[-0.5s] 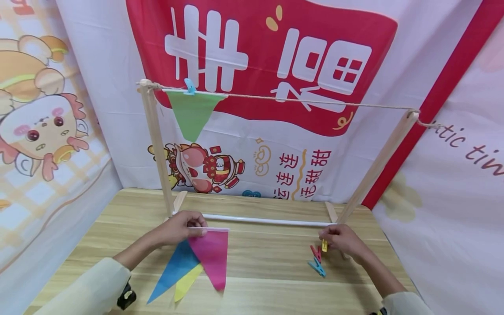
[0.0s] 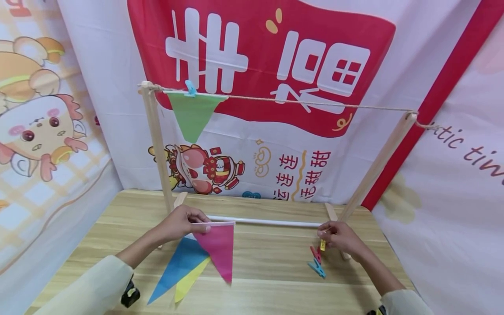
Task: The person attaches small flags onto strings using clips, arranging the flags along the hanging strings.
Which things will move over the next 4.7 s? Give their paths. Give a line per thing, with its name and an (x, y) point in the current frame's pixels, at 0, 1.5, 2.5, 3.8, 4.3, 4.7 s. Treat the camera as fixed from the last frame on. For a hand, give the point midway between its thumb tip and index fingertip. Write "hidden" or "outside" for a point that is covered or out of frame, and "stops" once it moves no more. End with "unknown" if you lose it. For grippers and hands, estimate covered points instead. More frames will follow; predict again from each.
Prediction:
pink triangular flag: (218, 246) (222, 224) (223, 205) (228, 187) (229, 182) (231, 179)
yellow clothespin: (323, 243) (320, 236) (318, 216) (317, 193) (315, 186) (313, 181)
left hand: (208, 225) (211, 203) (211, 185) (213, 167) (215, 161) (216, 158)
right hand: (314, 233) (311, 226) (308, 207) (307, 184) (305, 177) (304, 173)

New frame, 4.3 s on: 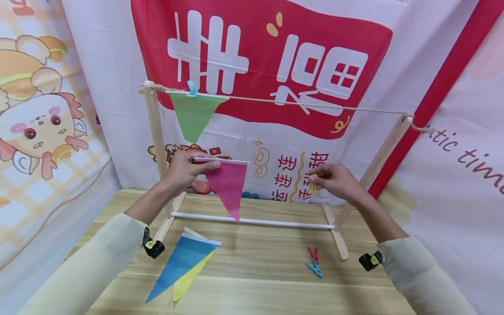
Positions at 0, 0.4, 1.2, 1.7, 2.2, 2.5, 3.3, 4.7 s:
pink triangular flag: (229, 182) (231, 179) (233, 172) (236, 169) (236, 162) (236, 159) (240, 154) (242, 143)
yellow clothespin: (313, 186) (312, 182) (309, 173) (307, 169) (303, 160) (299, 152) (288, 138) (277, 123)
left hand: (215, 161) (216, 158) (217, 151) (220, 146) (220, 140) (220, 136) (223, 125) (228, 118)
right hand: (304, 178) (303, 174) (300, 165) (297, 159) (292, 151) (289, 145) (279, 129) (267, 115)

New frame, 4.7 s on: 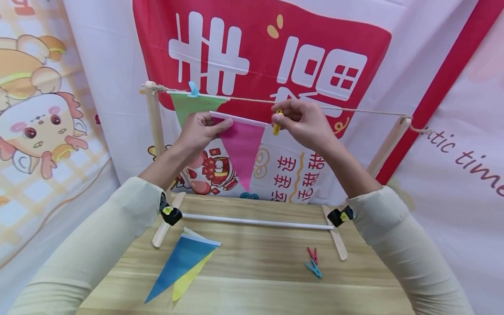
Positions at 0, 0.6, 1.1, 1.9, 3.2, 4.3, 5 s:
pink triangular flag: (243, 144) (248, 136) (256, 132) stops
yellow clothespin: (277, 124) (274, 113) (276, 103) (266, 91) (256, 100) stops
left hand: (228, 118) (232, 109) (237, 107) (238, 104) (238, 103) (235, 108) (230, 117)
right hand: (268, 115) (265, 103) (267, 90) (261, 74) (247, 85) (256, 82) (266, 84)

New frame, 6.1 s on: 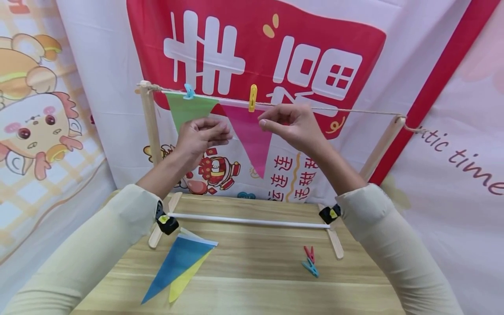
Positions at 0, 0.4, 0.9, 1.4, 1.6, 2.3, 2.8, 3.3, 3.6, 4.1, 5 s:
left hand: (223, 122) (221, 129) (224, 137) (224, 150) (223, 155) (225, 169) (221, 175) (218, 185) (217, 189) (212, 198) (207, 209)
right hand: (256, 121) (263, 131) (269, 139) (277, 150) (280, 156) (282, 171) (285, 182) (286, 192) (288, 197) (290, 207) (293, 224)

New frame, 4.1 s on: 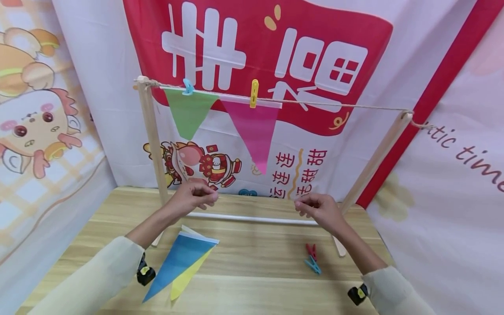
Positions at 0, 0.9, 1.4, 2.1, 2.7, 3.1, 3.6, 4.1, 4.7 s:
blue clothespin: (313, 265) (313, 265) (313, 265) (313, 265) (315, 267) (315, 267) (315, 264) (316, 261) (311, 252)
left hand: (213, 195) (208, 207) (205, 217) (198, 228) (193, 236) (193, 238) (192, 238) (193, 238) (198, 236)
right hand: (292, 205) (295, 221) (296, 234) (298, 250) (299, 260) (299, 262) (301, 261) (302, 253) (300, 242)

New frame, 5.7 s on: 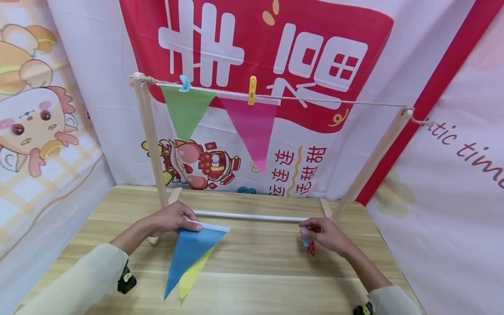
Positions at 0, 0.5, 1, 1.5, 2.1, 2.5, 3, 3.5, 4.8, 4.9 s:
blue triangular flag: (192, 250) (194, 238) (203, 222) (210, 212) (213, 194) (217, 181) (222, 173) (232, 169) (254, 147) (256, 147)
blue clothespin: (306, 239) (306, 236) (307, 228) (307, 214) (308, 198) (308, 190) (307, 183) (307, 177) (307, 161) (308, 160)
left hand: (197, 227) (199, 217) (204, 206) (209, 195) (210, 178) (213, 164) (219, 154) (229, 148) (245, 130) (247, 129)
right hand: (295, 228) (296, 225) (298, 216) (298, 204) (299, 191) (298, 182) (297, 174) (298, 169) (296, 151) (297, 150)

